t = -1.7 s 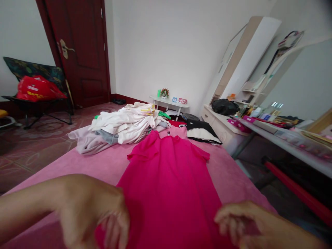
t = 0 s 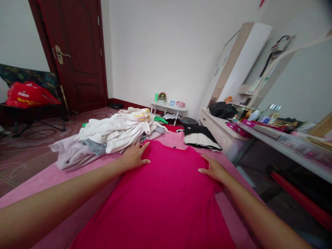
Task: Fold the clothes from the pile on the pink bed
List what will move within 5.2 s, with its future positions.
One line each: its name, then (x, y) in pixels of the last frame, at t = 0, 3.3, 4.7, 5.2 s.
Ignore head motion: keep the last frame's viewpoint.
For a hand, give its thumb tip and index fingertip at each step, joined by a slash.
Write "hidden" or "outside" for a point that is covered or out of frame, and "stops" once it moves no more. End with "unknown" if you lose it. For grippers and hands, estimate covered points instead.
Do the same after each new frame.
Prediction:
magenta short-sleeved shirt: (166, 194) (168, 204) (169, 173) (165, 183)
left hand: (149, 159)/(149, 143) (152, 199)/(160, 190) (172, 172)/(173, 161) (169, 168)/(169, 160)

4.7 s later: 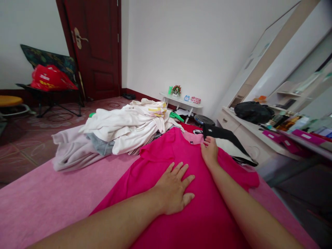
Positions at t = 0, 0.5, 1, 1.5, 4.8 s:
magenta short-sleeved shirt: (189, 194) (184, 208) (174, 208) (178, 218) (192, 191)
left hand: (197, 196)/(196, 177) (191, 188)/(190, 174) (160, 146)/(160, 145) (180, 133)/(180, 135) (188, 153)/(183, 143)
right hand: (202, 144)/(203, 138) (181, 152)/(182, 145) (186, 153)/(183, 152) (179, 148)/(179, 139) (184, 133)/(184, 133)

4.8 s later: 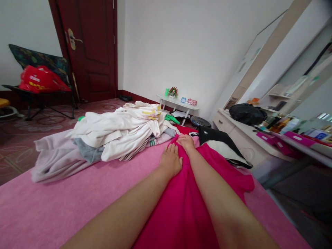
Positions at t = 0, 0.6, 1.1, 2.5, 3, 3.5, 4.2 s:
magenta short-sleeved shirt: (187, 197) (195, 213) (200, 215) (190, 237) (180, 211) (185, 208) (181, 210)
left hand: (183, 157)/(178, 146) (187, 164)/(181, 152) (187, 168)/(181, 156) (192, 150)/(186, 149) (184, 141)/(178, 142) (189, 152)/(191, 146) (187, 152)/(189, 151)
right hand: (179, 136)/(179, 136) (223, 167)/(220, 161) (251, 166)/(249, 168) unknown

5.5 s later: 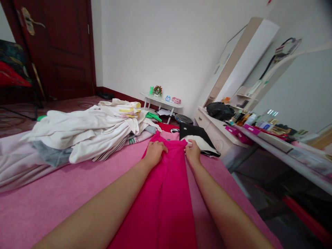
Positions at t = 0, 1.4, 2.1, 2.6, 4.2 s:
magenta short-sleeved shirt: (165, 192) (154, 229) outside (153, 230) (153, 237)
left hand: (161, 152)/(168, 154) (152, 153)/(158, 141) (109, 219)/(118, 233) (145, 185)/(144, 183) (144, 180)/(141, 180)
right hand: (187, 147)/(187, 141) (171, 163)/(174, 152) outside outside unknown

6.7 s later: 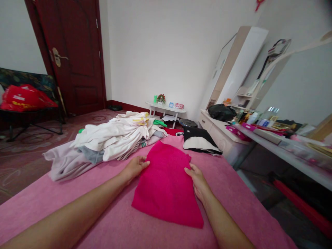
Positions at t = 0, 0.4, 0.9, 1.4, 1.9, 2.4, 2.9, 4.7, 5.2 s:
magenta short-sleeved shirt: (168, 183) (167, 181) (164, 188) (168, 190) (166, 191) (166, 191) (164, 190) (174, 179) (198, 134)
right hand: (183, 165)/(184, 162) (182, 168)/(187, 158) (188, 233)/(183, 220) (183, 166)/(182, 161) (181, 169)/(173, 164) (181, 168)/(174, 163) (181, 167)/(181, 155) (199, 158)/(199, 159) (213, 149)/(213, 140)

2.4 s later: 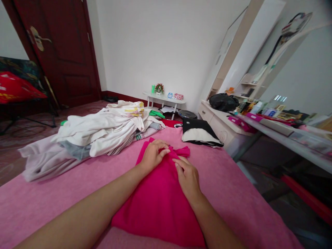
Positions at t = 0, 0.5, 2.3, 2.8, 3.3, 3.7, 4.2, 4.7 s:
magenta short-sleeved shirt: (162, 190) (160, 188) (170, 181) (201, 127) (169, 156) (170, 156) (171, 155) (178, 156)
left hand: (170, 150)/(170, 152) (150, 145)/(140, 145) (157, 147)/(163, 140) (158, 117)/(153, 116) (152, 161)/(155, 159) (154, 159)/(149, 155) (162, 158)/(157, 157) (171, 166)/(177, 167)
right hand: (178, 164)/(171, 159) (179, 163)/(179, 150) (200, 156)/(200, 157) (217, 144)/(218, 134) unknown

